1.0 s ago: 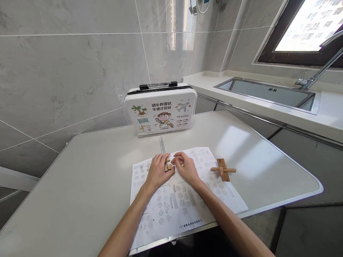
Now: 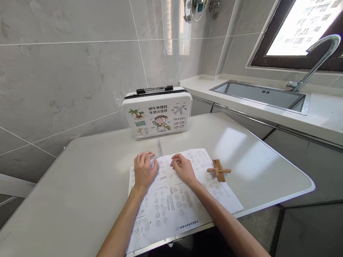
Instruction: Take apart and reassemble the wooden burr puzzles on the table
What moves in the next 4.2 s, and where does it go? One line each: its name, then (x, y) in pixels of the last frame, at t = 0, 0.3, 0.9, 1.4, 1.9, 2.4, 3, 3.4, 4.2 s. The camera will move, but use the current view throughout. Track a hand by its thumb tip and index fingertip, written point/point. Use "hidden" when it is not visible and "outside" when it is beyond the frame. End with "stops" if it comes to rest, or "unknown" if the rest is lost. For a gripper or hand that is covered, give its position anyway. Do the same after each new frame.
brown wooden slat with C-shaped notch: (219, 171) (219, 171) (219, 171) (219, 172) (197, 176) (191, 181) (187, 181) (187, 182) (185, 196)
brown wooden slat with C-shaped notch: (220, 171) (220, 171) (220, 171) (221, 174) (197, 177) (192, 181) (188, 181) (188, 181) (191, 180)
brown wooden slat with closed slot: (217, 171) (217, 171) (217, 171) (217, 171) (196, 178) (191, 182) (188, 182) (190, 181) (194, 176)
left hand: (155, 160)/(157, 156) (171, 172)/(175, 172) (174, 174)/(178, 173) (173, 176)/(177, 176) (183, 178)/(182, 172) (191, 196)/(187, 168) (190, 195)/(187, 168) (193, 201)/(188, 170) (192, 196)/(194, 183)
right hand: (174, 161)/(172, 161) (173, 162)/(172, 161) (202, 176)/(201, 180) (213, 174)/(214, 175) (190, 185)/(187, 192) (187, 188)/(187, 198) (187, 188)/(184, 189) (200, 181)/(199, 195) (201, 181)/(198, 192)

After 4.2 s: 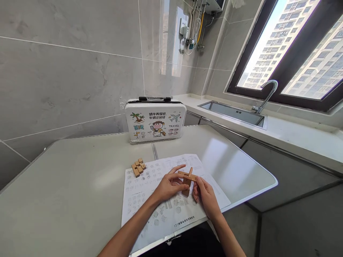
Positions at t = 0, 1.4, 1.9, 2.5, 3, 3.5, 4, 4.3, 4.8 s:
brown wooden slat with C-shaped notch: (186, 186) (160, 167) (157, 167) (150, 167) stops
brown wooden slat with C-shaped notch: (188, 177) (185, 178) (185, 179) (186, 181) (176, 169) (168, 160) (169, 161) (172, 161) (171, 162)
brown wooden slat with closed slot: (190, 174) (186, 179) (186, 179) (185, 181) (181, 170) (176, 156) (176, 157) (180, 157) (181, 157)
left hand: (191, 189)/(192, 179) (162, 167)/(162, 162) (166, 167)/(168, 164) (180, 172)/(181, 173) (172, 165)/(173, 167) (164, 160)/(163, 163) (165, 160)/(164, 164) stops
right hand: (197, 176)/(195, 188) (194, 178)/(192, 190) (193, 179)/(193, 191) (193, 182)/(186, 174) (185, 167)/(179, 166) (175, 150)/(173, 157) (176, 153)/(177, 158) (179, 154)/(174, 154) (180, 156)/(175, 154)

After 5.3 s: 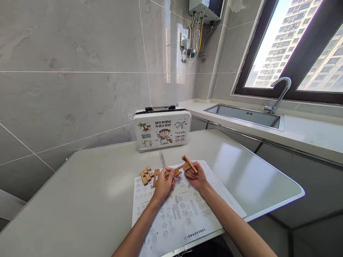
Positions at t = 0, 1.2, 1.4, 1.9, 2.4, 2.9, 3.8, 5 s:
brown wooden slat with C-shaped notch: (180, 169) (172, 165) (174, 166) (176, 175) (177, 180) (175, 175) hidden (156, 178)
brown wooden slat with closed slot: (190, 164) (188, 162) (184, 162) (181, 166) (179, 168) (180, 170) (173, 177) (161, 179)
left hand: (176, 168)/(175, 173) (167, 166)/(166, 170) (168, 167)/(168, 171) (176, 176)/(179, 174) (178, 184)/(181, 180) (174, 181)/(176, 182) (164, 175)/(169, 172) (187, 184)/(185, 168)
right hand: (189, 163)/(184, 158) (188, 160)/(188, 162) (185, 160)/(185, 164) (181, 163)/(182, 169) (178, 165)/(180, 171) (180, 169)/(180, 164) (174, 175)/(172, 172) (176, 178)/(176, 180)

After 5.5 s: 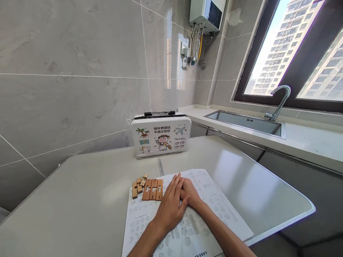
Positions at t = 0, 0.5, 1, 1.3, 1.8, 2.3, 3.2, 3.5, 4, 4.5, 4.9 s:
light wooden notched block: (135, 190) (135, 190) (135, 190) (135, 190) (135, 190) (135, 190) (135, 175) (148, 176) (172, 184) (173, 179) (174, 177)
light wooden notched block: (144, 179) (144, 179) (144, 179) (144, 179) (144, 179) (142, 178) (140, 175) (155, 172) (176, 179) (180, 176) (183, 174)
light wooden notched block: (139, 185) (139, 185) (139, 185) (139, 185) (139, 185) (138, 182) (137, 178) (152, 178) (174, 184) (175, 180) (177, 176)
left hand: (187, 196)/(184, 177) (187, 197)/(184, 176) (187, 197)/(184, 176) (187, 197)/(184, 176) (186, 197)/(184, 176) (154, 177)/(153, 168) (139, 178)/(137, 170) (154, 175)/(153, 166) (174, 186)/(175, 176) (176, 189)/(172, 172) (174, 184)/(170, 169)
right hand: (177, 185)/(177, 191) (177, 184)/(178, 190) (177, 182)/(178, 191) (177, 183)/(178, 192) (177, 184)/(178, 192) (178, 184)/(177, 192) (176, 186)/(177, 192) (172, 177)/(167, 177) (174, 180)/(167, 183) (177, 175)/(171, 175) (178, 173)/(173, 172)

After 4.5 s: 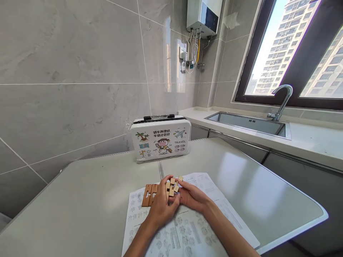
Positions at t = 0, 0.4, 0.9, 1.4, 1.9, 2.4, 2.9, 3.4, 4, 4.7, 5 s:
light wooden notched block: (168, 187) (170, 184) (165, 186) (173, 191) (171, 196) (178, 193) (179, 189) (182, 185) (184, 187) stops
light wooden notched block: (179, 182) (182, 180) (187, 177) (190, 182) (193, 184) (180, 187) (179, 184) (181, 186) stops
light wooden notched block: (172, 187) (176, 182) (180, 179) (186, 187) (193, 196) hidden hidden hidden hidden hidden hidden
left hand: (177, 195)/(172, 177) (174, 189)/(170, 173) (174, 186)/(173, 179) (177, 187)/(185, 191) (174, 186)/(182, 188) (182, 191)/(181, 197) (184, 191)/(186, 194) (185, 191)/(186, 190) (185, 192)/(186, 199) stops
right hand: (177, 180)/(171, 180) (179, 178)/(173, 177) (183, 173)/(177, 175) (193, 186)/(194, 191) (196, 188)/(197, 193) (185, 189)/(181, 188) (186, 190)/(183, 184) (188, 190)/(186, 187) (190, 192)/(188, 189) (190, 193)/(187, 191) (190, 193)/(187, 193)

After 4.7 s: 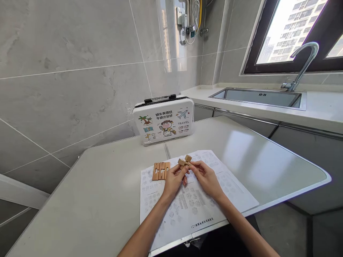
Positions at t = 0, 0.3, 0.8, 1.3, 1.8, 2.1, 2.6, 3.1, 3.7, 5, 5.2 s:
light wooden notched block: (187, 161) (187, 161) (186, 162) (186, 164) (190, 162) (190, 162) (190, 161) (189, 162) (189, 171) (189, 165) (189, 167)
light wooden notched block: (184, 163) (184, 163) (183, 163) (183, 164) (186, 162) (186, 161) (185, 162) (190, 160) (195, 158) (193, 157) (190, 159)
left hand: (189, 166)/(189, 170) (189, 166)/(189, 172) (183, 163)/(187, 174) (182, 162)/(184, 175) (185, 164)/(187, 173) (184, 163)/(186, 174) (185, 164)/(187, 170) (189, 167)/(188, 169) (190, 175)/(186, 179) (185, 165)/(187, 162) (185, 165)/(187, 160)
right hand: (192, 166)/(189, 165) (192, 166)/(190, 166) (189, 168)/(188, 168) (187, 169)/(186, 171) (190, 166)/(188, 168) (190, 166)/(189, 171) (190, 166)/(190, 171) (196, 164)/(192, 165) (201, 160)/(199, 163) (200, 160)/(196, 156) (196, 162)/(193, 158)

